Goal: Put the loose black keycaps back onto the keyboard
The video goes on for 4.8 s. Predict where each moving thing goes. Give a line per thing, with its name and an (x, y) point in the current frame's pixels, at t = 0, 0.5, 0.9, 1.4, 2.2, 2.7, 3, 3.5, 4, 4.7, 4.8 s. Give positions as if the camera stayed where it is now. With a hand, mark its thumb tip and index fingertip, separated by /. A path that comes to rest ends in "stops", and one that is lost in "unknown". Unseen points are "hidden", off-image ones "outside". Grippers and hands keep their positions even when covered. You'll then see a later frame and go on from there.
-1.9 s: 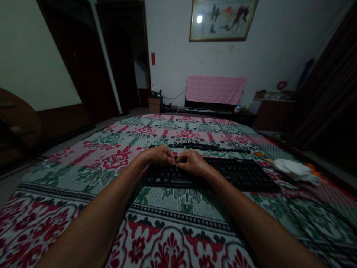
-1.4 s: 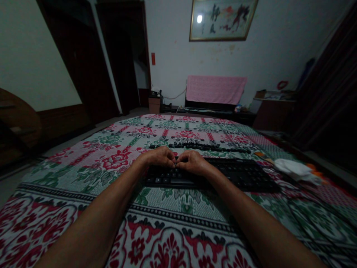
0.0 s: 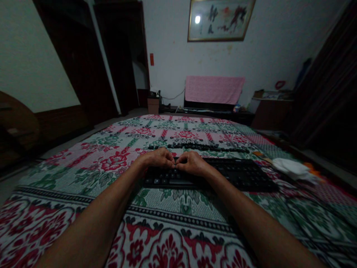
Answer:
black keycap: hidden hidden hidden hidden (165, 148) (171, 159) (170, 161) (170, 158) stops
left hand: (174, 167)/(173, 168) (174, 167)/(173, 167) (174, 166)/(172, 167) (163, 146)/(162, 147) (164, 150)/(165, 150) (170, 164)/(169, 162) (169, 165)/(169, 166) (172, 163)/(169, 165) (172, 162)/(173, 159) (171, 160)/(171, 161) (170, 161)/(171, 162)
right hand: (178, 166)/(176, 166) (177, 165)/(175, 167) (176, 166)/(176, 168) (183, 155)/(180, 158) (181, 157)/(179, 159) (182, 157)/(179, 160) (182, 158)/(179, 158) (174, 161)/(170, 160) (176, 158)/(174, 156) (179, 160)/(171, 158) (181, 160)/(172, 159)

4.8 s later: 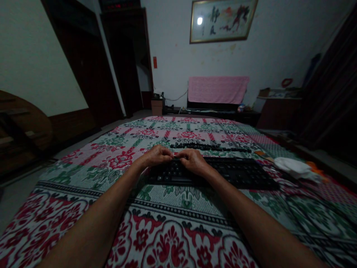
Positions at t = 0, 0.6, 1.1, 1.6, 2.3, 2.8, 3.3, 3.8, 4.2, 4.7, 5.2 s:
black keycap: (173, 156) (171, 159) (170, 161) (172, 156) (173, 153) (172, 156) (171, 161) stops
left hand: (172, 160)/(173, 161) (170, 162)/(170, 164) (168, 164)/(171, 164) (172, 157)/(169, 161) (174, 153)/(174, 154) (172, 155)/(168, 159) (172, 161)/(167, 164) (170, 163)/(165, 165) (170, 163)/(167, 165) stops
right hand: (182, 159)/(175, 158) (182, 161)/(175, 160) (182, 160)/(175, 160) (181, 161)/(175, 160) (178, 155)/(176, 152) (177, 159)/(174, 156) (174, 164)/(172, 162) (175, 164)/(171, 164) stops

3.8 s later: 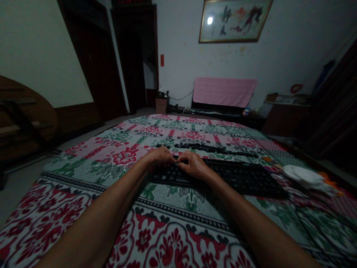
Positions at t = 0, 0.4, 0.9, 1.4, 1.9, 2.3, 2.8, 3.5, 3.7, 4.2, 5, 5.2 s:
left hand: (175, 162)/(170, 165) (175, 162)/(171, 165) (174, 162)/(173, 165) (174, 164)/(174, 165) (163, 147)/(163, 149) (165, 146)/(168, 142) unknown
right hand: (180, 164)/(176, 163) (180, 164)/(176, 164) (179, 164)/(176, 163) (179, 164)/(176, 166) (184, 156)/(181, 159) (184, 157)/(181, 160) (183, 157)/(182, 162) (185, 160)/(178, 159) (182, 163)/(174, 161) stops

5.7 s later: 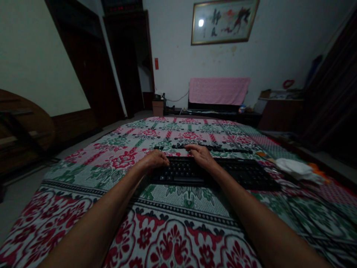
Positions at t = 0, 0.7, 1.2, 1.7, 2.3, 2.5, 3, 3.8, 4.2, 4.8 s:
left hand: (168, 165)/(169, 166) (168, 166)/(168, 164) (163, 156)/(164, 154) (163, 157)/(164, 157) (163, 156)/(163, 156) stops
right hand: (192, 151)/(183, 148) (198, 154)/(190, 152) (197, 155)/(190, 153) (201, 151)/(193, 149) (210, 156)/(203, 154) stops

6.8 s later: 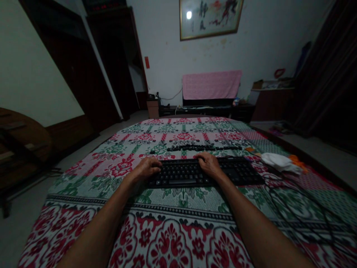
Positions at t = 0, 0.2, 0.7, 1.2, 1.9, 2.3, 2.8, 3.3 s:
right hand: (200, 159)/(195, 157) (200, 158)/(195, 158) (199, 159)/(194, 157) (167, 169)/(162, 168) (169, 171)/(160, 168) stops

